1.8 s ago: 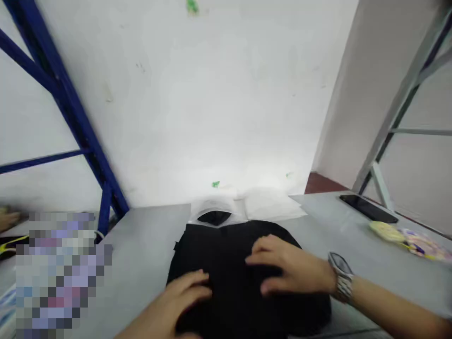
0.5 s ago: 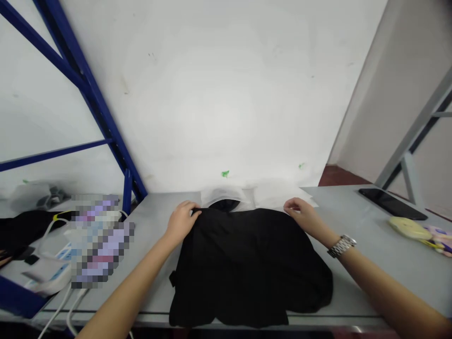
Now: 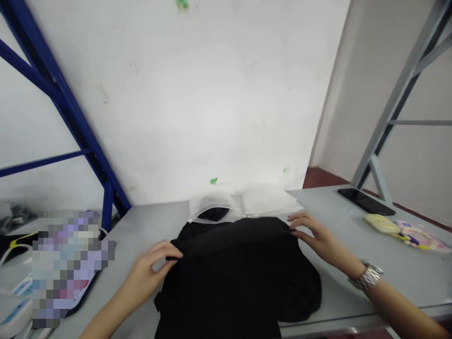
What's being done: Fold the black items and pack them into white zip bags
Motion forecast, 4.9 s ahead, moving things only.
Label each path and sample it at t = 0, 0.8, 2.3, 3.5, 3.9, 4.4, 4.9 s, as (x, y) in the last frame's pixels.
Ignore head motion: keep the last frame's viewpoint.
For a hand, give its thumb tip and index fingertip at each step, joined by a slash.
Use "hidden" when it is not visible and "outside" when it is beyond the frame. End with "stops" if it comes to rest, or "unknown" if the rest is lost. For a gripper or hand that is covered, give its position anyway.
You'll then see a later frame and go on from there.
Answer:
black fabric garment: (237, 259) (226, 247) hidden (240, 206) (224, 220) (225, 210) hidden
white zip bag: hidden hidden hidden (205, 212) (224, 199) (222, 203) (223, 205)
left hand: (177, 258)/(182, 260) (217, 304)/(225, 282) unknown
right hand: (292, 230)/(290, 231) (224, 211)/(225, 216) (259, 198)/(245, 197) (245, 201)/(241, 199) (226, 214)/(227, 210) (220, 203)/(219, 202) unknown

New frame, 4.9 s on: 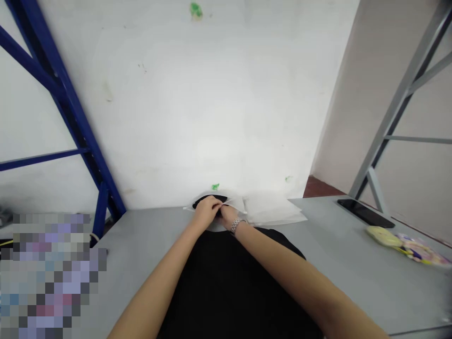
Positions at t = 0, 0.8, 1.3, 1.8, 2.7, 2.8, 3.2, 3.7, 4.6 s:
black fabric garment: (233, 287) (233, 287) (233, 287) (233, 287) (247, 286) (248, 281) (244, 276) (222, 256) (259, 217)
white zip bag: (226, 212) (227, 218) (225, 223) (225, 223) (225, 223) (225, 223) (225, 223) hidden hidden
left hand: (219, 204)/(225, 206) (228, 216)/(231, 216) outside (191, 261)/(189, 256) (183, 306)/(177, 307) (198, 273)/(194, 278) (202, 283)/(197, 269) (209, 245)/(210, 261) (253, 210)/(255, 210)

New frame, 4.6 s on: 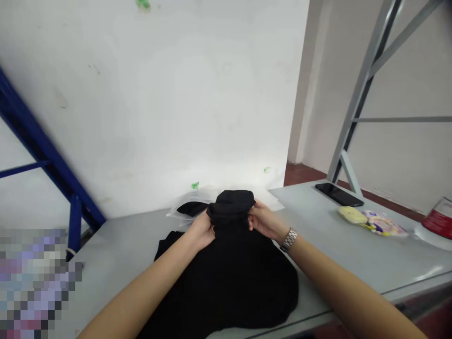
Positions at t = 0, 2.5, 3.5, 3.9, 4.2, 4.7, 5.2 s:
black fabric garment: (232, 212) hidden (197, 197) stops
black fabric garment: (226, 282) (226, 282) (226, 282) (226, 282) (226, 282) (225, 279) (226, 292)
white zip bag: (258, 198) hidden (196, 198) stops
left hand: (223, 206)/(226, 206) (238, 226)/(241, 217) (166, 228)/(167, 213) outside (145, 294)/(151, 294) (173, 243)/(175, 232) (145, 313)/(155, 306)

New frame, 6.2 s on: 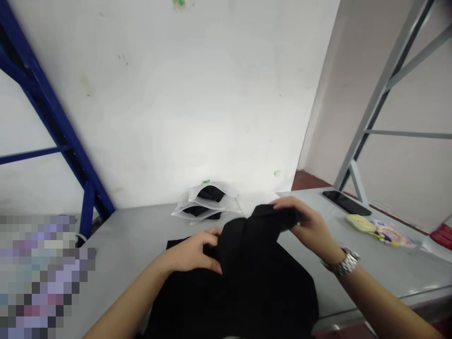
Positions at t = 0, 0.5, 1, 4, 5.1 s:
black fabric garment: (251, 235) (218, 225) (224, 221) (214, 181) (215, 186)
black fabric garment: hidden hidden hidden (221, 285) (228, 298)
white zip bag: (258, 200) (258, 200) (258, 200) (211, 183) (214, 188)
left hand: (225, 274)/(227, 262) (215, 222)/(211, 202) (221, 227)/(209, 205) (207, 244)/(213, 239) (160, 318)/(166, 313)
right hand: (281, 218)/(273, 209) (240, 212)/(217, 227) (229, 238)/(224, 224) (213, 176)/(214, 170) (305, 305)/(287, 295)

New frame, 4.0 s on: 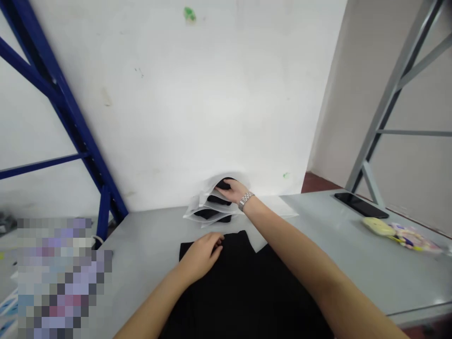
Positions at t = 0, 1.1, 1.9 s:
black fabric garment: (237, 287) (245, 301) (247, 272)
left hand: (220, 246)/(226, 240) (179, 318)/(184, 313) (204, 253)/(210, 257)
right hand: (223, 179)/(224, 172) (325, 309)/(304, 299) (291, 265)/(297, 261)

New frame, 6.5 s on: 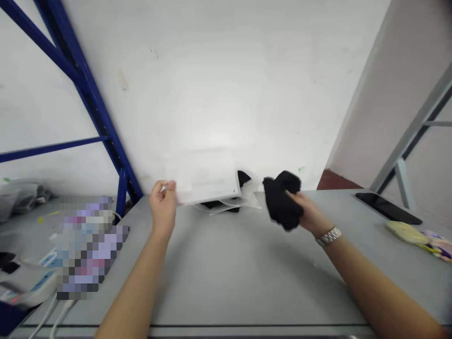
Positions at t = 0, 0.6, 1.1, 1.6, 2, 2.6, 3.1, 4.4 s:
black fabric garment: (283, 200) (255, 251) (259, 243) (240, 250) (243, 253) (225, 245) (222, 240) (248, 281)
white zip bag: (205, 175) (256, 208) (288, 203) (296, 204) stops
left hand: (178, 183)/(178, 186) (227, 208)/(228, 207) (255, 252)/(254, 235) (207, 256)/(206, 232) (228, 242)/(227, 218) (208, 235)/(203, 220) (202, 218)/(205, 214) (204, 312)/(214, 280)
right hand: (281, 195)/(276, 195) (285, 201)/(284, 201) (308, 195)/(307, 188) (258, 257)/(246, 238) (256, 234)/(244, 223) (262, 232)/(253, 230) (271, 256)/(262, 262) (288, 270)/(288, 280)

